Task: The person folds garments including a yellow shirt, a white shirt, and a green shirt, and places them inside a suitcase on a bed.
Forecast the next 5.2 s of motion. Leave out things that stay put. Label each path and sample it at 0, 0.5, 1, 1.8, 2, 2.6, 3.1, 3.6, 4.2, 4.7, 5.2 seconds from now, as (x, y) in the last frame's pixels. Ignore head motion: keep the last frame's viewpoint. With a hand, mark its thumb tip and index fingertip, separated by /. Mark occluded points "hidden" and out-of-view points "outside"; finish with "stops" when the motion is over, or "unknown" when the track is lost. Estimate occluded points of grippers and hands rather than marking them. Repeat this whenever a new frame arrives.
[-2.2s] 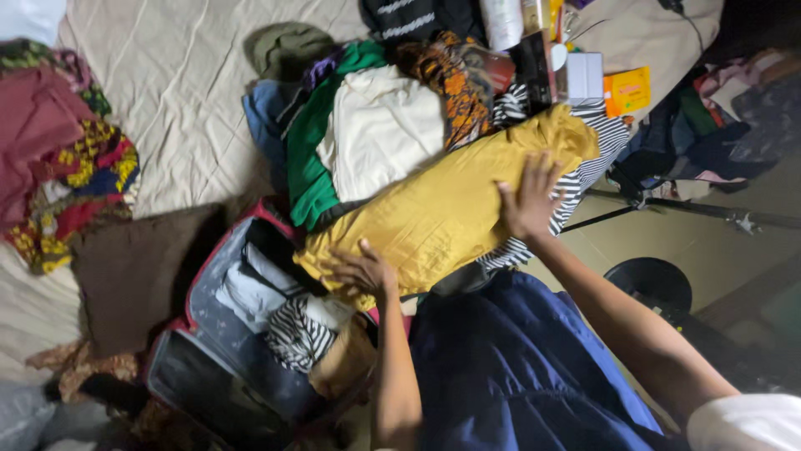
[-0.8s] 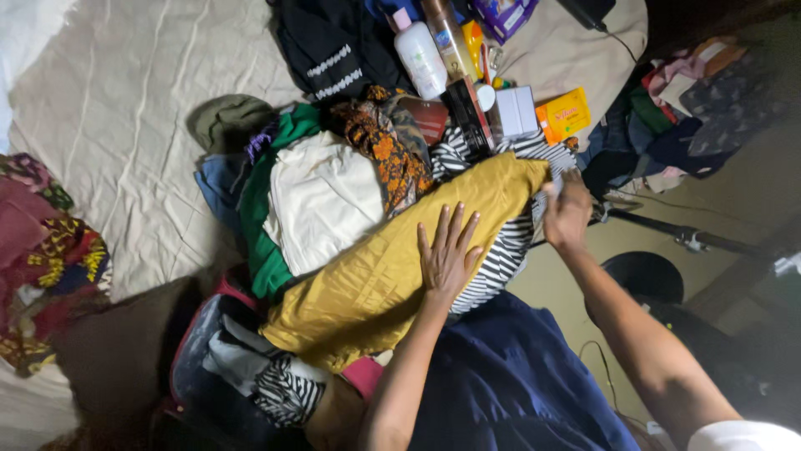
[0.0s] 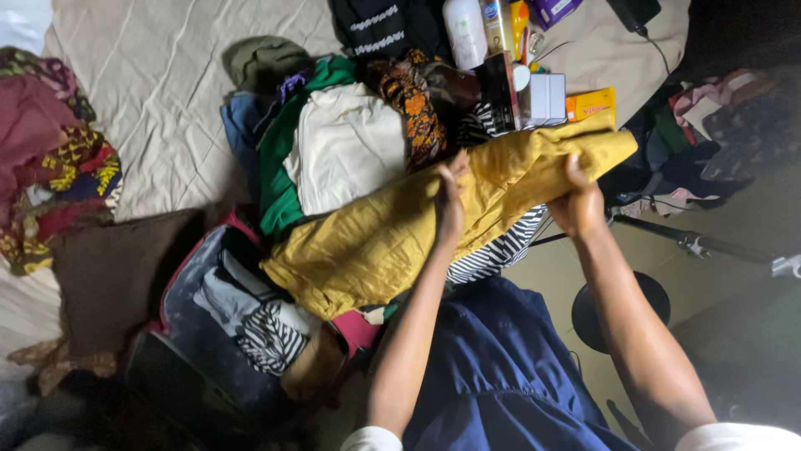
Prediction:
yellow shirt: (432, 219) (372, 243) (362, 255) (378, 233) (398, 222) (383, 220) (387, 217) (368, 225) (352, 252) (352, 245) (313, 283)
left hand: (451, 167)/(459, 148) (345, 217)/(359, 210) (428, 235)/(399, 208) (405, 173)/(425, 169) (393, 197)/(398, 189) (445, 193)/(414, 154) (448, 201)/(415, 163) (439, 209)/(392, 183) (336, 252)/(311, 243) (336, 235)/(312, 227) (285, 295)/(285, 278)
right hand: (574, 157)/(556, 145) (392, 281)/(380, 224) (454, 202)/(462, 198) (449, 181)/(453, 168) (414, 232)/(411, 207) (461, 264)/(443, 242) (494, 226)/(497, 213) (434, 193)/(436, 166) (354, 303)/(343, 279) (365, 229)/(365, 223) (334, 263)/(327, 254)

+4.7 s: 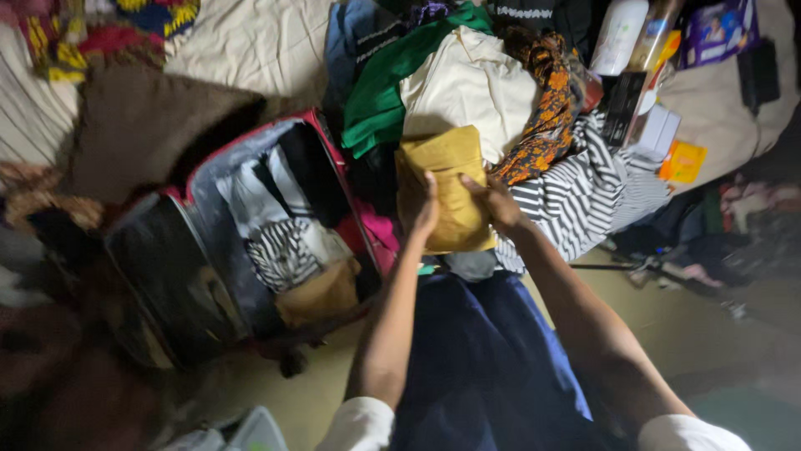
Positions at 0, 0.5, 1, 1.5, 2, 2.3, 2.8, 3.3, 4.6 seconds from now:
yellow shirt: (447, 188) (409, 200) (283, 203) (254, 185) (249, 194) (261, 196) (248, 190) (251, 198) (251, 198)
white shirt: (471, 90) (471, 90) (471, 90) (471, 90) (471, 90) (471, 90) (471, 90) (471, 90) (493, 148)
left hand: (429, 173)/(402, 157) (364, 207)/(357, 194) (234, 213)/(220, 208) (214, 190)/(193, 190) (224, 205)/(204, 194) (229, 206)/(206, 197) (220, 201)/(200, 191) (255, 230)/(265, 218) (456, 174)/(448, 174)
right hand: (467, 178)/(460, 174) (428, 197)/(417, 186) (235, 191)/(232, 181) (212, 176)/(214, 173) (205, 200)/(184, 182) (210, 199)/(191, 184) (221, 211)/(208, 190) (261, 253)/(248, 227) (539, 177)/(539, 154)

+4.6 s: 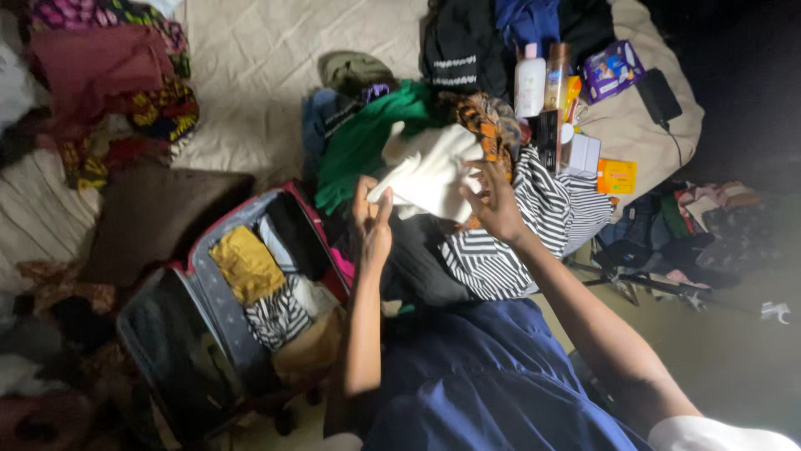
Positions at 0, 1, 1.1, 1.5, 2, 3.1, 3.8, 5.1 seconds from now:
white shirt: (428, 173) (430, 211) (433, 212) (412, 226) (442, 203) (492, 116) (432, 174) (422, 182)
left hand: (387, 191)/(383, 194) (391, 221)/(360, 202) (417, 212)/(401, 181) (452, 224)/(458, 185) (364, 189)/(352, 171) (348, 68)/(343, 38) (457, 225)/(445, 202) (348, 258)/(333, 232)
right hand: (465, 187)/(462, 168) (488, 220)/(491, 206) (482, 207)/(489, 180) (481, 212)/(475, 193) (552, 185)/(558, 184) (619, 230)/(638, 177) (512, 219)/(509, 203) (522, 196)/(518, 189)

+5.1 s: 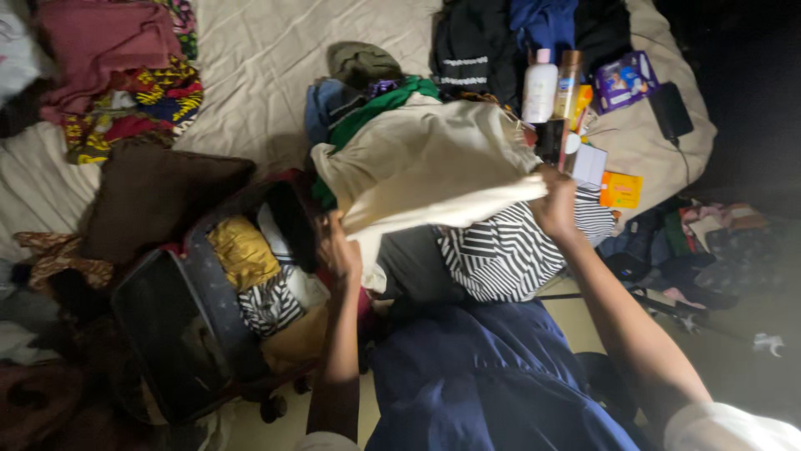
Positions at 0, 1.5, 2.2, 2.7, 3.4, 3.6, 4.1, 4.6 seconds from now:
white shirt: (432, 169) (407, 174) (402, 179) (407, 173) (401, 179) stops
left hand: (350, 242)/(337, 214) (493, 244)/(495, 219) (461, 225)/(468, 208) (470, 168)/(484, 150) (397, 245)/(385, 229) (362, 256)/(355, 242) (335, 243)/(324, 231) (280, 255)/(280, 251)
right hand: (533, 191)/(529, 184) (511, 246)/(510, 226) (524, 224)/(521, 222) (529, 217)/(527, 231) (422, 229)/(413, 202) (415, 219)/(415, 204) (420, 204)/(422, 192) (421, 201)/(427, 192)

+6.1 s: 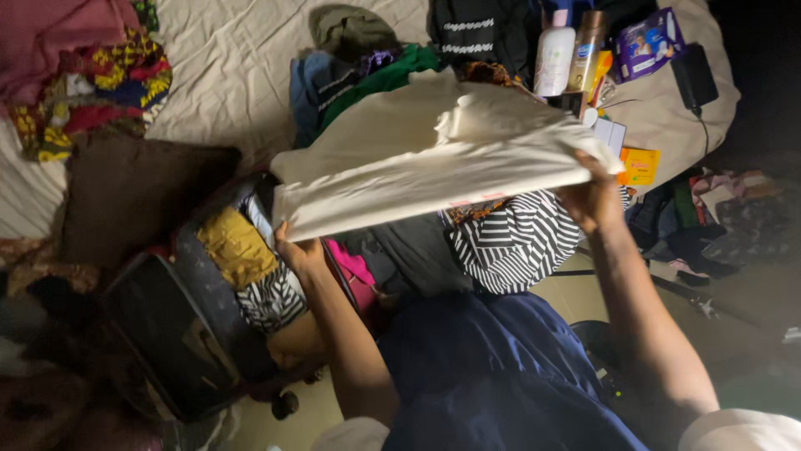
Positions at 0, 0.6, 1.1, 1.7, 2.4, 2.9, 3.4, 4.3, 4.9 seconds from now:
white shirt: (438, 157) (441, 173) (456, 158) (454, 159) (445, 157) (467, 154) (451, 147) (456, 159) (452, 174)
left hand: (282, 223)/(287, 207) (313, 268)/(315, 264) (441, 161)/(425, 148) (520, 178)/(538, 170) (492, 198)/(483, 164) (463, 91)/(447, 74) (474, 72)/(460, 73) (511, 147)/(521, 133) (527, 170)/(535, 161)
right hand: (583, 155)/(569, 143) (585, 195)/(575, 195) (540, 203)/(546, 179) (573, 166)/(544, 164) (561, 182)/(566, 183) (515, 209)/(515, 232) (526, 81)/(527, 81) (571, 131)/(567, 114) (556, 125)/(552, 127)

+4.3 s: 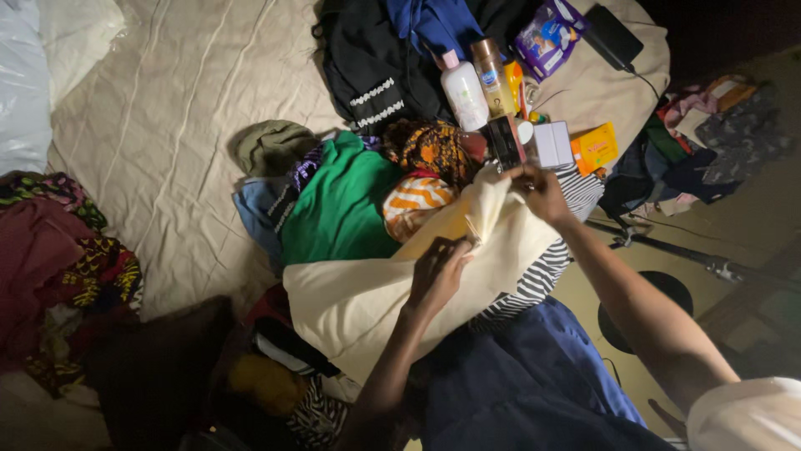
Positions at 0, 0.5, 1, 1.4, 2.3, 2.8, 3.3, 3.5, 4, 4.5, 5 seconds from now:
white shirt: (419, 282) (423, 283) (428, 291) (435, 296) (432, 307) (437, 307) (438, 301) (429, 299) (443, 290) (439, 285) (425, 302)
left hand: (465, 258)/(468, 242) (492, 269)/(495, 256) (425, 291)/(416, 264) (351, 324)/(351, 306) (313, 370)/(312, 372) (298, 367)/(298, 369) (325, 344)/(310, 343) (448, 285)/(429, 277) (488, 260)/(482, 260) (478, 260)/(464, 252) (413, 299)/(395, 293)
right hand: (517, 190)/(505, 176) (501, 173)/(497, 174) (463, 295)/(447, 267) (448, 298)/(431, 277) (385, 390)/(369, 385) (383, 401)/(365, 395) (452, 344)/(425, 334) (538, 269)/(521, 246) (533, 225)/(526, 208) (533, 213)/(536, 208) (508, 245)/(504, 223)

